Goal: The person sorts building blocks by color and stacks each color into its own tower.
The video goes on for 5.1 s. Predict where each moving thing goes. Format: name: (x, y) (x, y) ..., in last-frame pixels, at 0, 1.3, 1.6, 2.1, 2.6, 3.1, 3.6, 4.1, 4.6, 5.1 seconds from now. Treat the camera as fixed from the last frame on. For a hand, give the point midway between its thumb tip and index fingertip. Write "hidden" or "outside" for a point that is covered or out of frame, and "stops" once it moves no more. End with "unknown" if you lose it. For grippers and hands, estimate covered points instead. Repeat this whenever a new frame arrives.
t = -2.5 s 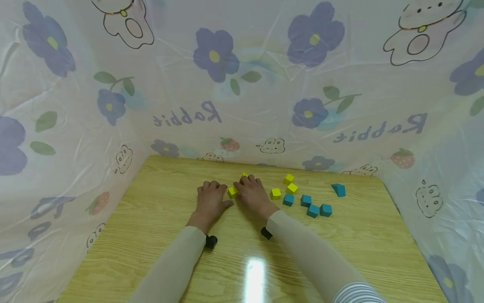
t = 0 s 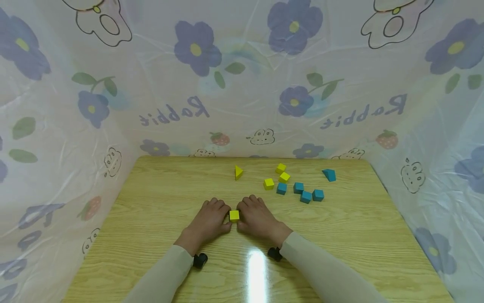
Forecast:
yellow cube: (269, 183) (269, 183) (269, 183) (268, 184) (268, 184) (269, 183) (266, 192) (255, 208) (244, 215) (243, 215)
right hand: (241, 218) (242, 219) (252, 209) (274, 183) (273, 184) (275, 183) (273, 192) (262, 208) (250, 217) (249, 217)

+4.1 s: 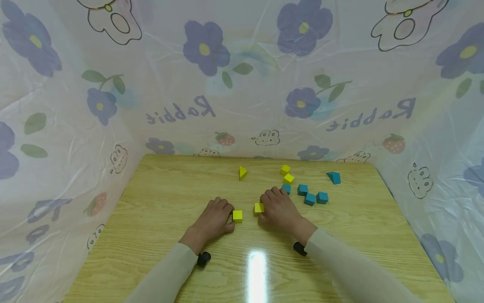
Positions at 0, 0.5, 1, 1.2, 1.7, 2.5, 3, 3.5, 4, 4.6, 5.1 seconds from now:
yellow cube: (259, 209) (248, 215) stops
yellow cube: (289, 179) (289, 179) (289, 179) (289, 179) (289, 179) (288, 178) (289, 178) (289, 178) (284, 176) (270, 187) (249, 204)
right hand: (266, 209) (254, 218) (253, 217) (253, 217) (252, 214) (294, 178) (295, 181) (297, 182) (291, 180) (278, 189) (256, 204)

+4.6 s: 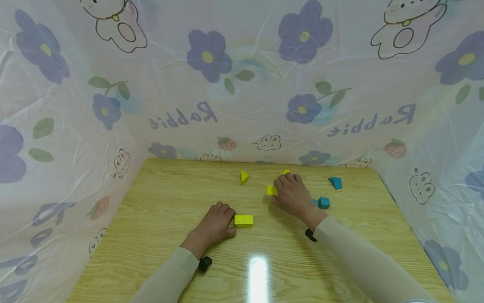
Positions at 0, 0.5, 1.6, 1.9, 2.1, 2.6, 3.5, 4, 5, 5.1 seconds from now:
yellow cube: (271, 191) (250, 208) (239, 217) stops
right hand: (280, 193) (257, 208) (246, 218) (246, 219) (245, 218) (259, 190) (295, 176) (294, 179) stops

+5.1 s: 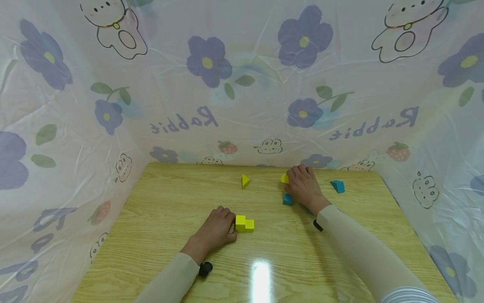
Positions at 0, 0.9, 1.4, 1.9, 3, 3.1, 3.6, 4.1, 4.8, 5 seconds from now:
yellow cube: (284, 179) (268, 198) (255, 216) (251, 222) stops
right hand: (292, 180) (274, 199) (260, 216) (256, 223) (255, 223) (255, 223) (255, 224) (255, 224) (258, 189) (258, 184)

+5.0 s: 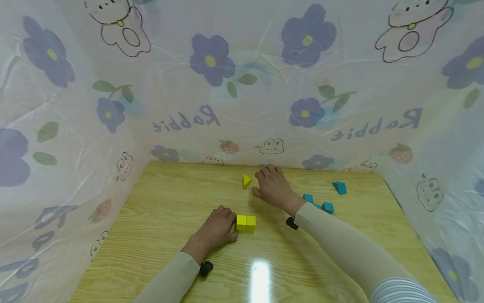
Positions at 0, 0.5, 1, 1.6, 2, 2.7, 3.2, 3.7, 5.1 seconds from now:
yellow triangular block: (246, 181) (246, 181) (245, 180) (242, 188) (246, 191) (245, 192) (248, 192) (252, 194) (244, 217)
right hand: (260, 184) (257, 183) (251, 185) (252, 188) (252, 191) (255, 194) (257, 193) (262, 196) (252, 220)

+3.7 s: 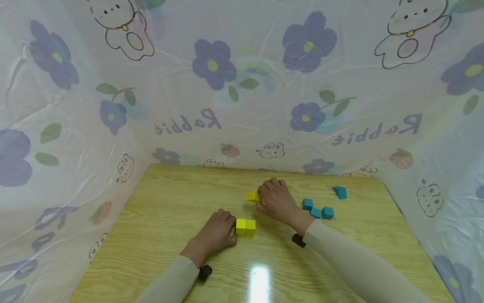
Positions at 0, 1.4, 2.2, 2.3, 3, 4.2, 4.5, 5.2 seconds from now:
yellow triangular block: (253, 197) (244, 220) stops
right hand: (262, 199) (252, 223) (252, 224) (252, 224) (252, 223) (252, 224) (252, 223) (268, 214)

